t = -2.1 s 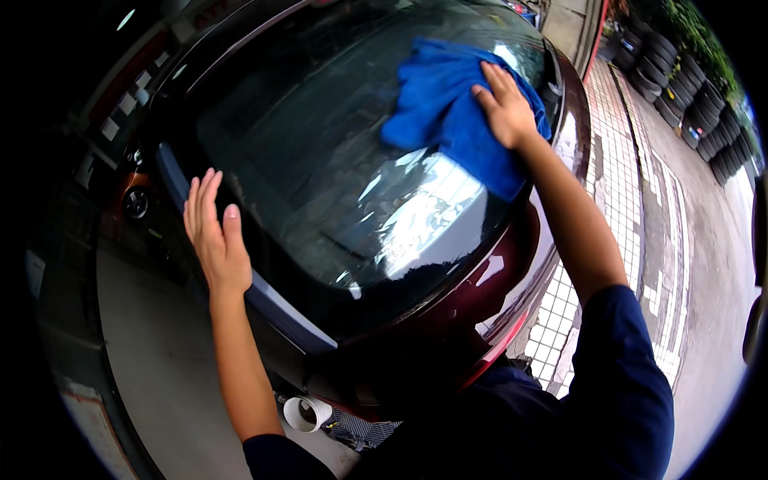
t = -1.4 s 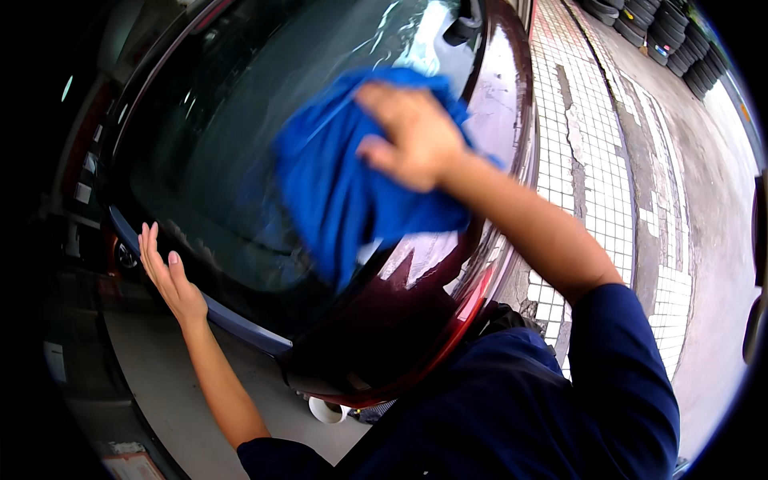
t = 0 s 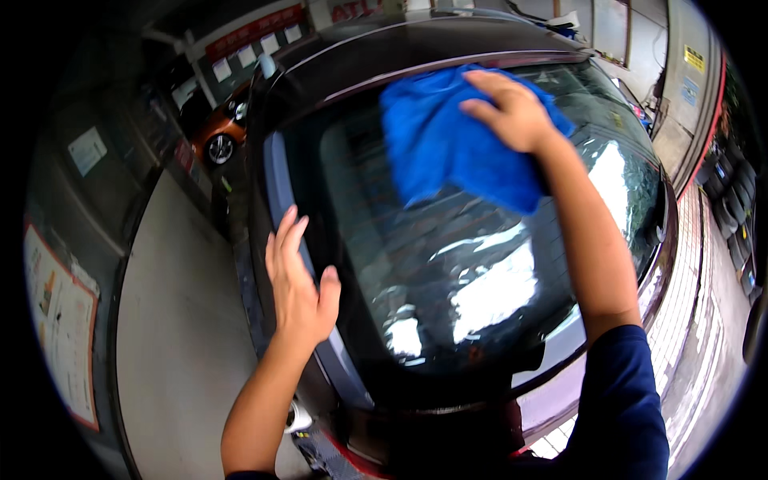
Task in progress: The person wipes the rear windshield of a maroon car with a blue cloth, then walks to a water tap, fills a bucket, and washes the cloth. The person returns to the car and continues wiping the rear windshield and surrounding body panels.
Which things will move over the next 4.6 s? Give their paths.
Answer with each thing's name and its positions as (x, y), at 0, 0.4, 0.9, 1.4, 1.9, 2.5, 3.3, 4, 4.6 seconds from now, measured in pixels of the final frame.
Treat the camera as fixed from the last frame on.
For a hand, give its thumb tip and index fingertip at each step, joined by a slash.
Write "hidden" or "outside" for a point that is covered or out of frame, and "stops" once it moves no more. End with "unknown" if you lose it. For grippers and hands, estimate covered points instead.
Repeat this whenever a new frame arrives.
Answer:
blue cloth: (468, 138) (502, 210) (402, 409) (452, 420) (613, 311) (594, 390) outside outside outside
left hand: (325, 271)/(299, 219) (320, 256)/(294, 216) (221, 317)/(197, 288) (247, 442)/(222, 422) (275, 454)/(264, 440) (543, 400)/(589, 364) outside outside outside
right hand: (463, 109)/(464, 78) (493, 212)/(509, 166) (387, 464)/(380, 426) (401, 468)/(412, 428) (619, 321)/(637, 292) (549, 430)/(597, 381) outside outside outside

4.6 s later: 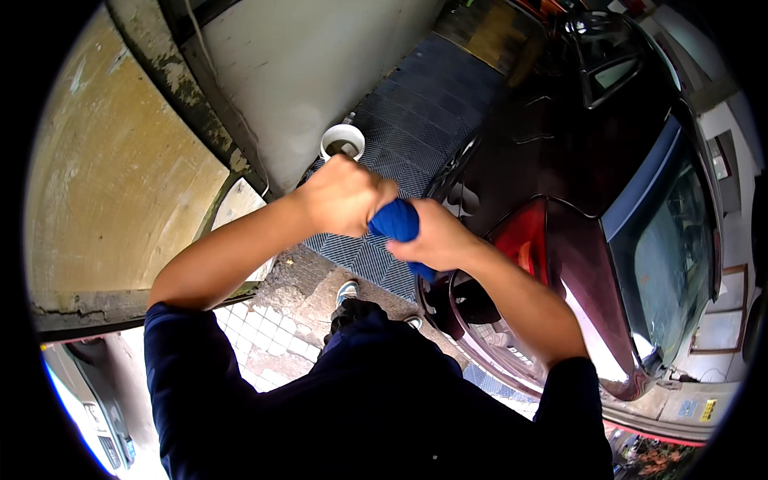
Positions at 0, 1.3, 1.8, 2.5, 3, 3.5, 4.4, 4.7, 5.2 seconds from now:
blue cloth: (397, 224) (328, 182) (331, 133) (342, 162) (353, 269) (387, 280) (444, 295) (512, 289) (510, 208)
left hand: (363, 214)/(377, 199) (304, 150)/(301, 135) (302, 135)/(308, 131) (311, 176)/(311, 171) (349, 284)/(352, 260) (384, 300)/(387, 269) (419, 245)/(443, 259) (456, 225)/(484, 239) (552, 248)/(533, 203)
right hand: (389, 250)/(396, 234) (307, 202)/(319, 194) (329, 149)/(340, 132) (343, 176)/(353, 154) (356, 285)/(364, 267) (395, 291)/(399, 277) (494, 307)/(491, 316) (573, 322)/(572, 328) (497, 261)/(516, 233)

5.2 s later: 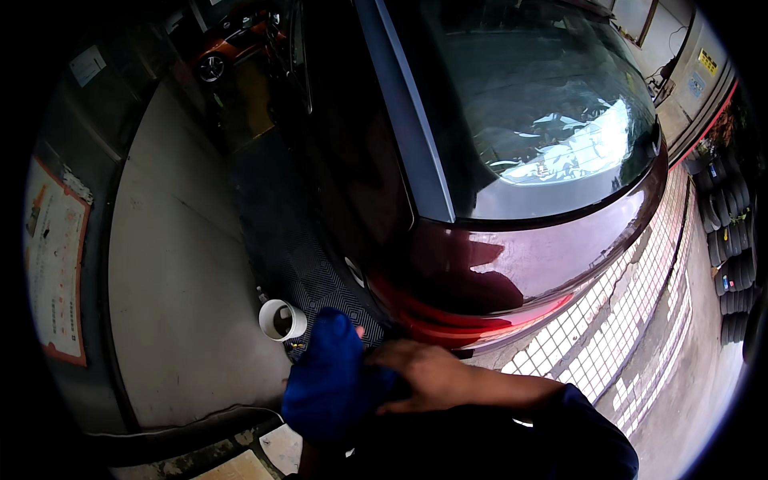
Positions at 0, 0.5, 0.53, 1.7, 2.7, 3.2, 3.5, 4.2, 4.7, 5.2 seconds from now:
blue cloth: (334, 379) (305, 298) (310, 286) outside (324, 90) (308, 112) (359, 282) (550, 392) (621, 312) (586, 166)
left hand: (385, 381)/(350, 326) (257, 259)/(290, 250) (266, 260)/(300, 254) outside (365, 69)/(362, 39) (320, 95)/(310, 75) (399, 283)/(414, 255) (481, 400)/(499, 390) (560, 323)/(557, 309) (426, 215)/(399, 181)
right hand: (380, 404)/(371, 359) (292, 288)/(273, 292) (298, 272)/(279, 278) (494, 206)/(509, 189) (490, 255)/(526, 243) (458, 330)/(493, 314) (444, 341)/(478, 305) (600, 383)/(597, 387) (660, 322)/(666, 322) (560, 158)/(559, 113)

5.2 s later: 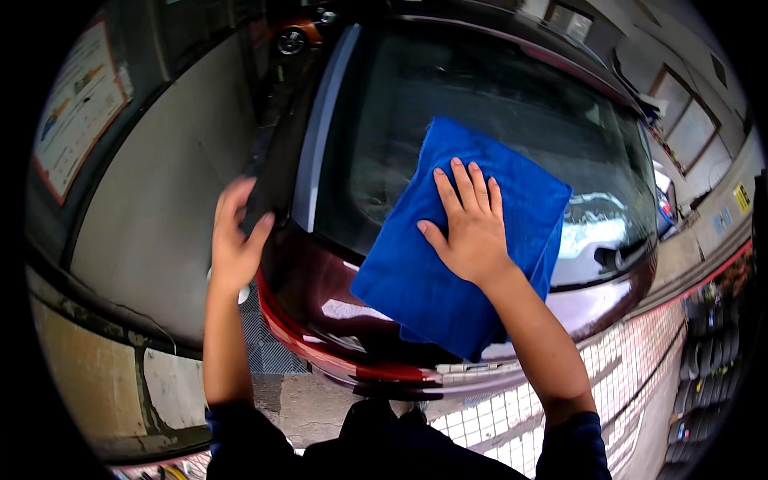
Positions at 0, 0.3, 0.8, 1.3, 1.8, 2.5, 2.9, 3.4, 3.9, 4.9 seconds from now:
blue cloth: (462, 240) (428, 136) (400, 113) (377, 233) (387, 182) (437, 225) (364, 243) (446, 323) (607, 425) (661, 390)
left hand: (266, 219)/(253, 184) (249, 425)/(242, 420) (251, 380)/(241, 369) (240, 342)/(232, 329) (238, 345)/(229, 332) (241, 341)/(233, 324) (287, 342)/(281, 322) (448, 379)/(411, 353) (589, 431)/(593, 417) (658, 387)/(657, 383)
right hand: (429, 220)/(444, 172) (388, 92)/(395, 56) (348, 100)/(349, 64) (343, 286)/(321, 245) (347, 180)/(349, 132) (409, 200)/(409, 163) (313, 251)/(311, 240) (468, 392)/(469, 371) (610, 434)/(617, 427) (657, 397)/(661, 398)

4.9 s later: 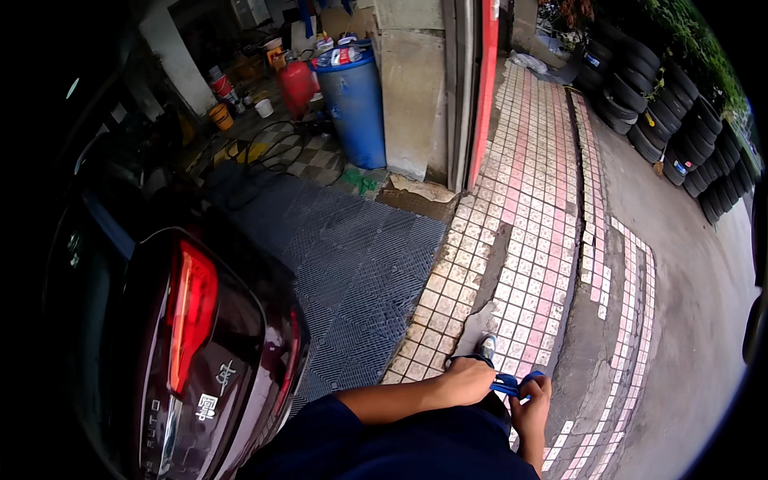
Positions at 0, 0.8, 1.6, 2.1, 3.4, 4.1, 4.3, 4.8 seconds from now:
blue cloth: (514, 384) (544, 144) (550, 82) (522, 53) (473, 25) (451, 42) (450, 46) (456, 50)
left hand: (487, 393)/(479, 385) (557, 121)/(550, 122) (553, 82)/(551, 88) (527, 54)/(524, 53) (473, 23)/(471, 29) (456, 39)/(453, 43) (455, 44)/(452, 46) (459, 46)/(458, 50)
right hand: (516, 399)/(525, 398) (544, 172)/(539, 171) (546, 79)/(550, 89) (543, 62)/(541, 63) (475, 23)/(472, 27) (445, 47)/(446, 49) (438, 54)/(436, 55) (441, 68)/(443, 69)

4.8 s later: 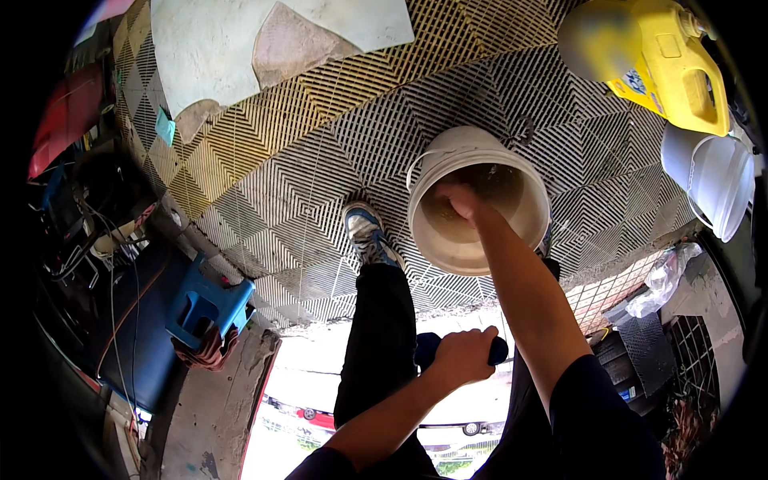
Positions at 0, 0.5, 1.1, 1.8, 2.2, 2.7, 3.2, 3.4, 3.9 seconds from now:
blue cloth: (458, 350) (459, 345) (465, 344) (459, 340) (444, 337) (414, 377) outside outside hidden
white plastic bucket: (476, 204) (476, 204) (472, 203) (484, 170) (587, 186) (668, 336) (664, 425) (675, 426) hidden
yellow sponge: (487, 179) (507, 183) (531, 1) stops
left hand: (487, 367)/(491, 336) (487, 363)/(489, 331) (492, 364)/(497, 335) (489, 368)/(498, 330) (477, 360)/(479, 319) (428, 389)/(420, 361) outside outside/(621, 469) unknown
right hand: (434, 188)/(434, 195) (529, 137)/(511, 161) (542, 183)/(526, 187) (512, 151)/(534, 175) (586, 134)/(615, 164) (697, 253)/(697, 294) (652, 449)/(654, 436) (649, 473)/(653, 455) (701, 416)/(698, 407)

